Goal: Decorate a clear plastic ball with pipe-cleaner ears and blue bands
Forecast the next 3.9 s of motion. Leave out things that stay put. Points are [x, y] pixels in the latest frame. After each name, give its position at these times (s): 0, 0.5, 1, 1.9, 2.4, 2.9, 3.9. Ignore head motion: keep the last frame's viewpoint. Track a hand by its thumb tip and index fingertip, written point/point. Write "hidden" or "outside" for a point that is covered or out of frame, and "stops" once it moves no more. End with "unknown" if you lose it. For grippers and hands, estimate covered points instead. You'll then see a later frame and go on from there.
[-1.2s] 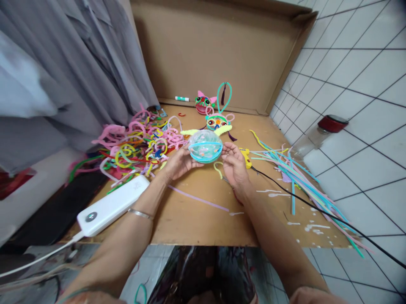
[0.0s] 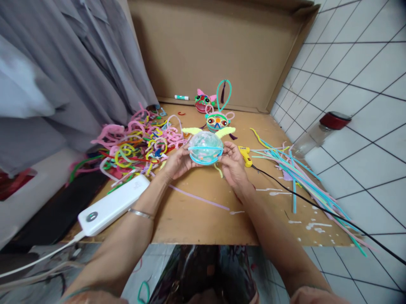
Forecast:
clear plastic ball with yellow ears: [206, 147] [205, 145] [204, 143] [205, 143] [205, 143] [206, 144] [215, 146]
blue pipe-cleaner band: [206, 155] [206, 153] [204, 152] [206, 153] [208, 162] [209, 158] [229, 160]
left hand: [191, 153]/[202, 140] [191, 152]/[202, 140] [190, 152]/[197, 133] [192, 152]/[200, 136] [191, 153]/[199, 134] [194, 152]/[199, 135] [211, 163]/[201, 156]
right hand: [218, 158]/[226, 145] [221, 156]/[227, 147] [217, 152]/[221, 155] [220, 155]/[223, 157] [220, 152]/[224, 152] [221, 150]/[224, 147] [224, 154]/[226, 142]

